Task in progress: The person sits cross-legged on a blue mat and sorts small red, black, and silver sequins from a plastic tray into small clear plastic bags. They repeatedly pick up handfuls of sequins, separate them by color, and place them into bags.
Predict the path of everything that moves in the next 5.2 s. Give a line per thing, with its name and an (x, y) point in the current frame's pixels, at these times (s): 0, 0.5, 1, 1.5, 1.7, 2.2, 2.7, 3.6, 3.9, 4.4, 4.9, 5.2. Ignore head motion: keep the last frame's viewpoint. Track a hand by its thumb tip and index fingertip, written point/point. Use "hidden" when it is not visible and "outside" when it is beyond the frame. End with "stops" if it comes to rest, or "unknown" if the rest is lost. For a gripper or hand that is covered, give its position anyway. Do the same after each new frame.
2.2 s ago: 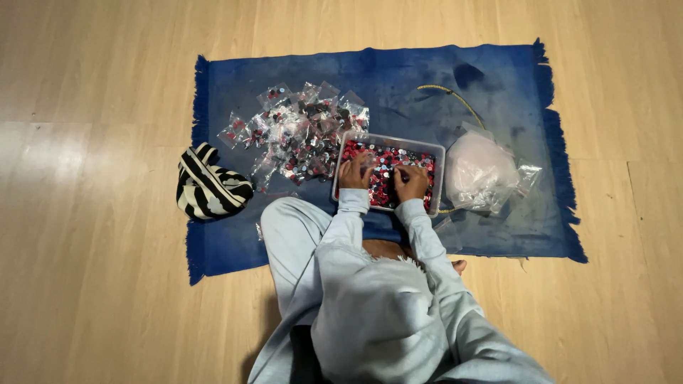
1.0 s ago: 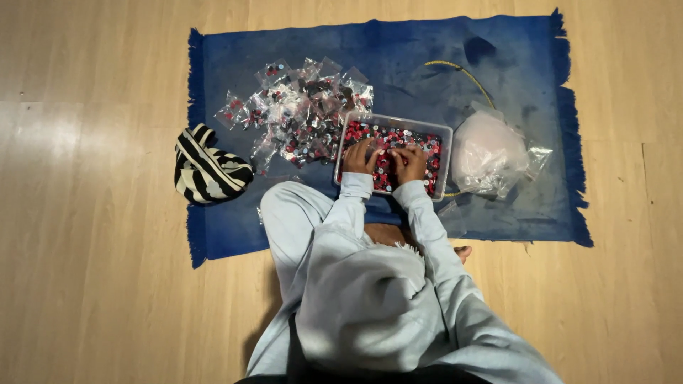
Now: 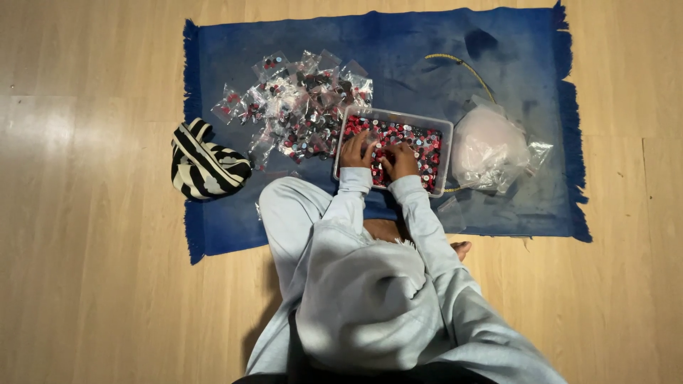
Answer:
small clear plastic bag: (369, 142) (375, 146) (378, 150) (370, 152) (370, 152) (377, 156) (365, 155) (374, 153) (379, 156) (381, 159) (359, 156) (367, 159)
left hand: (378, 142)/(369, 130) (382, 150)/(377, 137) (383, 156)/(382, 141) (378, 147)/(370, 140) (382, 151)/(371, 144) (384, 158)/(377, 143) (370, 151)/(358, 139) (385, 158)/(376, 145) (386, 163)/(381, 147) (390, 164)/(383, 149) (369, 151)/(356, 143) (376, 154)/(366, 148)
right hand: (380, 157)/(383, 147) (401, 142)/(401, 132) (386, 150)/(384, 129) (382, 155)/(385, 152) (392, 151)/(392, 145) (386, 147)/(390, 138) (381, 158)/(387, 141) (395, 155)/(398, 154) (388, 154)/(392, 153) (393, 154)/(387, 150) (370, 181)/(370, 175) (388, 159)/(389, 159)

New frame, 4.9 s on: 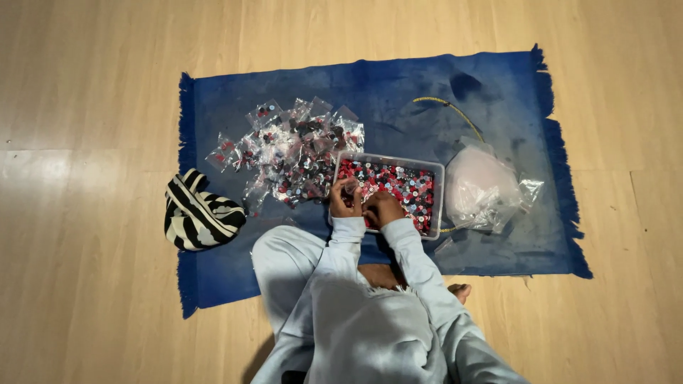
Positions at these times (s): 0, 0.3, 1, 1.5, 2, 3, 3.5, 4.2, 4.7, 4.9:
small clear plastic bag: (351, 192) (359, 195) (366, 193) (364, 195) (371, 196) (372, 195) (360, 192) (373, 195) (366, 193) (356, 191)
left hand: (360, 186)/(348, 179) (368, 189)/(358, 183) (376, 194)/(366, 184) (368, 189)/(365, 184) (382, 197)/(370, 187) (379, 196)/(372, 186) (361, 189)/(353, 176) (379, 201)/(374, 187) (373, 192)/(364, 181) (363, 189)/(352, 177)
right hand: (364, 213)/(364, 207) (380, 192)/(381, 192) (395, 184)/(395, 183) (372, 207)/(370, 201) (384, 191)/(390, 190) (385, 190)/(383, 184) (373, 206)/(372, 199) (378, 191)/(375, 181) (391, 183)/(387, 172) (371, 184)/(373, 166)

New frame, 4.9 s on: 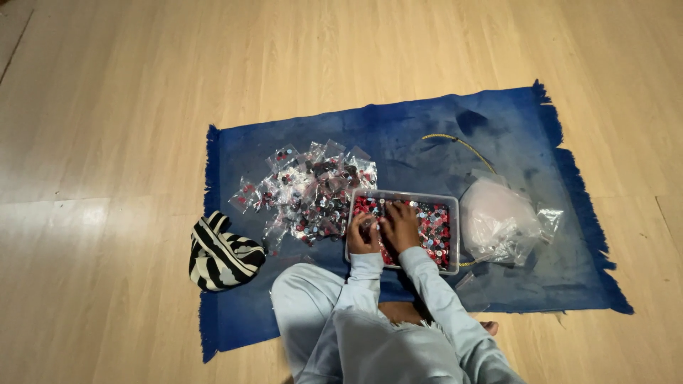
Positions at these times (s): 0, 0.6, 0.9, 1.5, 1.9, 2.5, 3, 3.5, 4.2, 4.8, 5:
small clear plastic bag: (368, 226) (372, 225) (382, 227) (385, 229) (384, 228) (386, 226) (383, 231) (380, 224) (379, 226) (387, 226) (384, 229)
left hand: (375, 223)/(364, 212) (380, 225)/(368, 211) (391, 229)/(378, 217) (393, 232)/(387, 218) (390, 229)/(385, 216) (395, 231)/(387, 215) (391, 233)/(386, 218) (387, 227)/(381, 215) (388, 226)/(378, 215) (392, 231)/(385, 218) (392, 231)/(386, 218)
right hand: (383, 219)/(384, 202) (391, 251)/(390, 247) (404, 227)/(399, 222) (395, 224)/(395, 221) (405, 234)/(410, 223) (401, 219)/(403, 213) (391, 229)/(388, 221) (388, 231)/(399, 212) (392, 229)/(393, 227) (397, 222)/(397, 219) (390, 227)/(387, 223)

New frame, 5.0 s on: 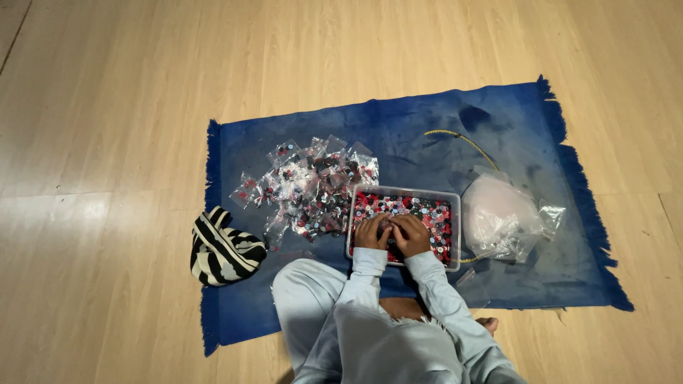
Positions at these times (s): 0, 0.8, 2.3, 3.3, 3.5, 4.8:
left hand: (394, 227)/(388, 215) (382, 220)/(375, 208) (388, 222)/(383, 211) (394, 227)/(388, 215) (393, 228)/(390, 215) (387, 223)/(379, 209)
right hand: (392, 223)/(389, 220) (392, 229)/(391, 227) (402, 233)/(425, 217) (397, 221)/(392, 201) (394, 222)/(390, 202) (403, 219)/(403, 216)

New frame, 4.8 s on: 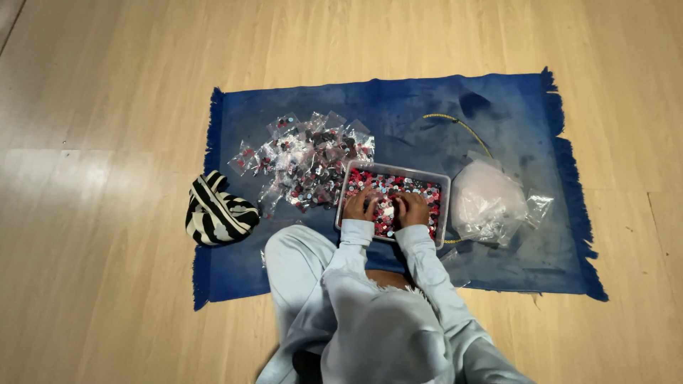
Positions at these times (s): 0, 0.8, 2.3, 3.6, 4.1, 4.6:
small clear plastic bag: (371, 201) (373, 198) (375, 197) (361, 187) (375, 185) (383, 179)
left hand: (379, 199)/(372, 184) (379, 197)/(376, 185) (383, 200)/(377, 188) (370, 190)/(361, 184) (382, 197)/(374, 177) (387, 189)/(379, 165)
right hand: (396, 198)/(396, 194) (387, 198)/(398, 185) (386, 193)/(381, 177) (385, 184)/(383, 181) (378, 186)/(380, 182) (386, 184)/(386, 179)

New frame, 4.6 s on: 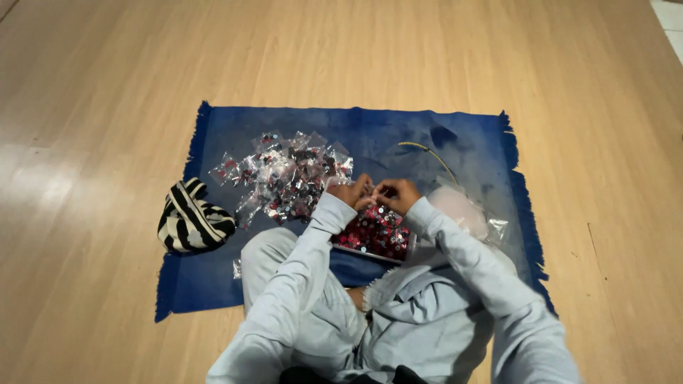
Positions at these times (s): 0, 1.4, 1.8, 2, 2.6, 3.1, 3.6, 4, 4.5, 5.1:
small clear plastic bag: (370, 193) (361, 202) (367, 205) (366, 205) (366, 205) (354, 191) (347, 184) (351, 186) (356, 196) (366, 204)
left hand: (373, 202)/(367, 180) (367, 210)/(361, 198) (369, 215)/(364, 204) (372, 213)/(365, 204) (371, 212)/(365, 203) (365, 192)/(355, 192) (358, 181)/(351, 181) (361, 184)/(353, 182) (364, 197)/(355, 193) (369, 213)/(363, 205)
right hand: (373, 197)/(373, 193) (367, 227)/(366, 226) (372, 204)/(370, 200) (372, 206)/(368, 200) (373, 203)/(370, 201) (348, 244)/(345, 228) (370, 224)/(371, 225) (365, 217)/(364, 215) (375, 219)/(373, 217) (368, 203)/(369, 199)

